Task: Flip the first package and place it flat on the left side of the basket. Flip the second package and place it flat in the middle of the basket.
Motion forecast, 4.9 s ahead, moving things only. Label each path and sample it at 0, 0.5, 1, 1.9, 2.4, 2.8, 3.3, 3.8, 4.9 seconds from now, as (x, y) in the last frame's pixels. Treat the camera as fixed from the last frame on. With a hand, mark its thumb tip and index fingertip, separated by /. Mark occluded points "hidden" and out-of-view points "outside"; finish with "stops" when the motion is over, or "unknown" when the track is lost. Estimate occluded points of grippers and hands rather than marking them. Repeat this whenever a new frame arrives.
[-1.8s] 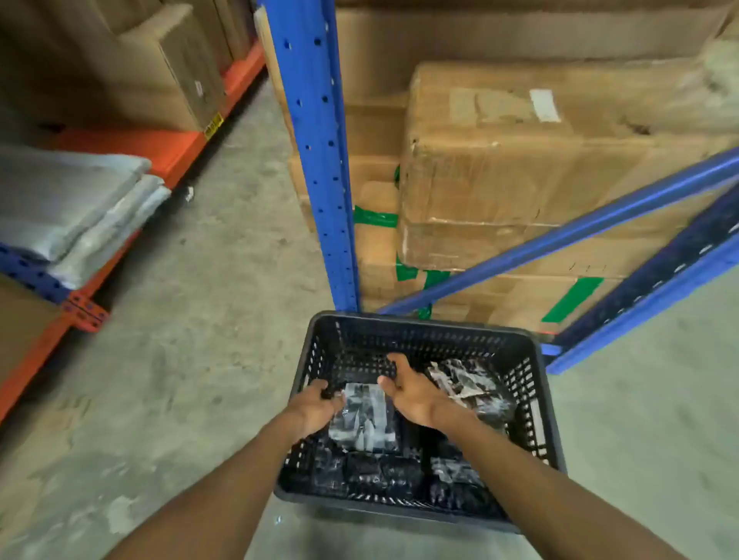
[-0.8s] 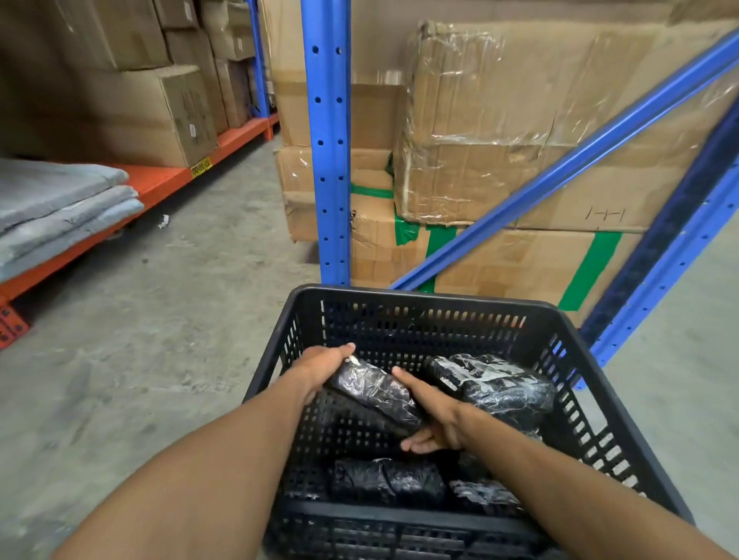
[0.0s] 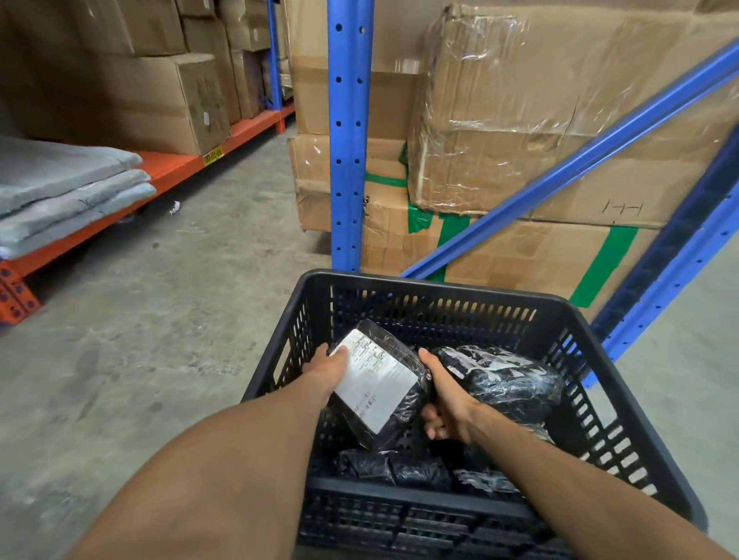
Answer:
black wrapped package with white label: (376, 383) (373, 384) (378, 395) (371, 391) (367, 437) stops
black wrapped package with white label: (393, 470) (393, 470) (393, 470) (393, 470) (388, 463) (387, 424) (387, 360) (394, 338) (365, 386)
left hand: (343, 344)/(323, 342) (343, 354)/(350, 381) (364, 398)/(349, 363) (343, 387)/(325, 371) (373, 449)/(369, 466) (332, 346)/(347, 393) (359, 350)/(347, 361) (374, 329)/(368, 367) (343, 385)/(332, 395)
right hand: (419, 348)/(408, 398) (389, 385)/(402, 384) (370, 373)/(387, 345) (390, 410)/(389, 384) (398, 468)/(394, 443) (407, 382)/(409, 381) (427, 322)/(418, 340) (412, 342)/(414, 326) (392, 413)/(404, 362)

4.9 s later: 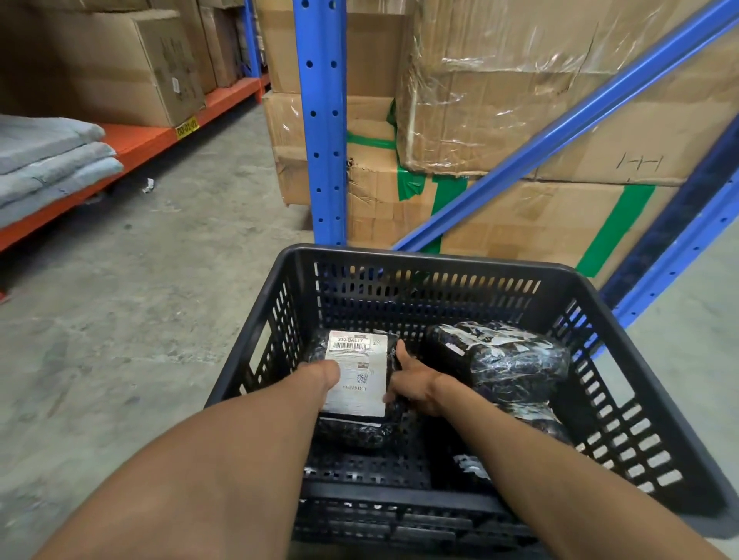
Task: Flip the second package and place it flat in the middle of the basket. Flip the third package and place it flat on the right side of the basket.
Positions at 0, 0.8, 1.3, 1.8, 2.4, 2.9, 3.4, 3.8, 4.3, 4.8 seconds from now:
black wrapped package with white label: (354, 372) (361, 407) stops
black wrapped package with white label: (499, 360) (495, 351) (443, 286) (361, 339) (367, 359) (362, 365) stops
black wrapped package with white label: (531, 420) (531, 420) (531, 420) (531, 420) (531, 420) (508, 370) (533, 333) (462, 298) (370, 273) (430, 295)
left hand: (332, 371)/(321, 381) (469, 333)/(477, 346) (364, 273)/(395, 304) (336, 329)/(321, 310) (384, 311)/(388, 296) (468, 362)/(450, 364) (473, 288)/(468, 308) (391, 253)/(397, 289) (332, 282)/(355, 307) (366, 262)/(356, 266)
right hand: (386, 399)/(398, 343) (499, 384)/(498, 332) (464, 251)/(450, 273) (382, 331)/(372, 343) (437, 332)/(435, 300) (512, 395)/(497, 348) (511, 334)/(507, 315) (486, 295)/(464, 302) (400, 286)/(403, 274) (456, 239)/(435, 255)

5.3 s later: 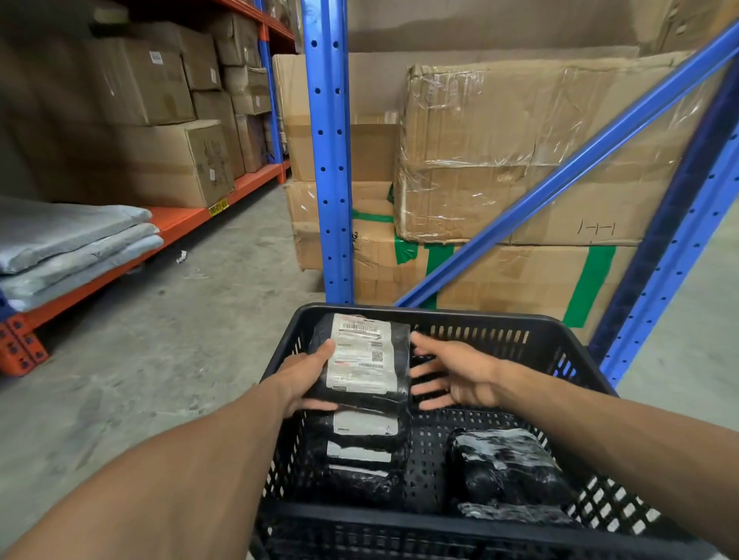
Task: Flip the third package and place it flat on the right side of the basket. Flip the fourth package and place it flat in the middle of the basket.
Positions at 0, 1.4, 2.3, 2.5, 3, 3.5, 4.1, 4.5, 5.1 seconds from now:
black wrapped package with white label: (506, 465) (501, 463) (500, 342) (499, 333) (493, 388) (478, 422) (484, 425) (498, 437) (498, 437)
black wrapped package with white label: (514, 514) (514, 514) (514, 514) (514, 514) (514, 514) (514, 514) (514, 514) (508, 512) (519, 459)
left hand: (339, 342)/(339, 362) (476, 451)/(466, 460) (441, 293)/(429, 316) (464, 298)/(465, 330) (456, 372)/(460, 391) (437, 426)/(430, 428) (456, 431)/(432, 424) unknown
right hand: (406, 340)/(410, 357) (532, 500)/(491, 430) (530, 330)/(520, 334) (526, 318)/(514, 321) (504, 367)/(502, 381) (476, 426)/(482, 415) (490, 431)/(487, 407) (519, 517)/(500, 501) (501, 440)/(501, 426)

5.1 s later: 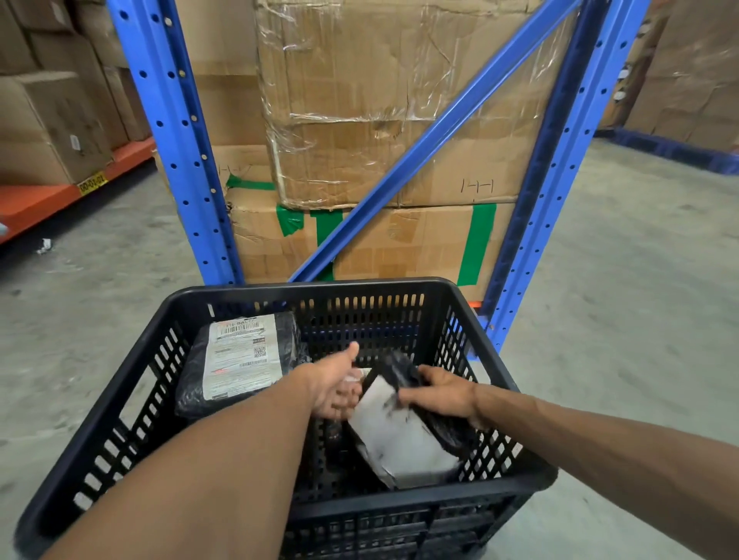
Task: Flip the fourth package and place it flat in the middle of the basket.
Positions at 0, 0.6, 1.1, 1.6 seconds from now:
black wrapped package with white label: (406, 421) (387, 334) (369, 379) (368, 389)
left hand: (358, 346)/(367, 384) (350, 295)/(350, 313) (347, 378)/(334, 364) (353, 375)/(329, 357)
right hand: (392, 406)/(395, 391) (414, 309)/(400, 325) (390, 390)/(395, 367) (383, 389)/(394, 359)

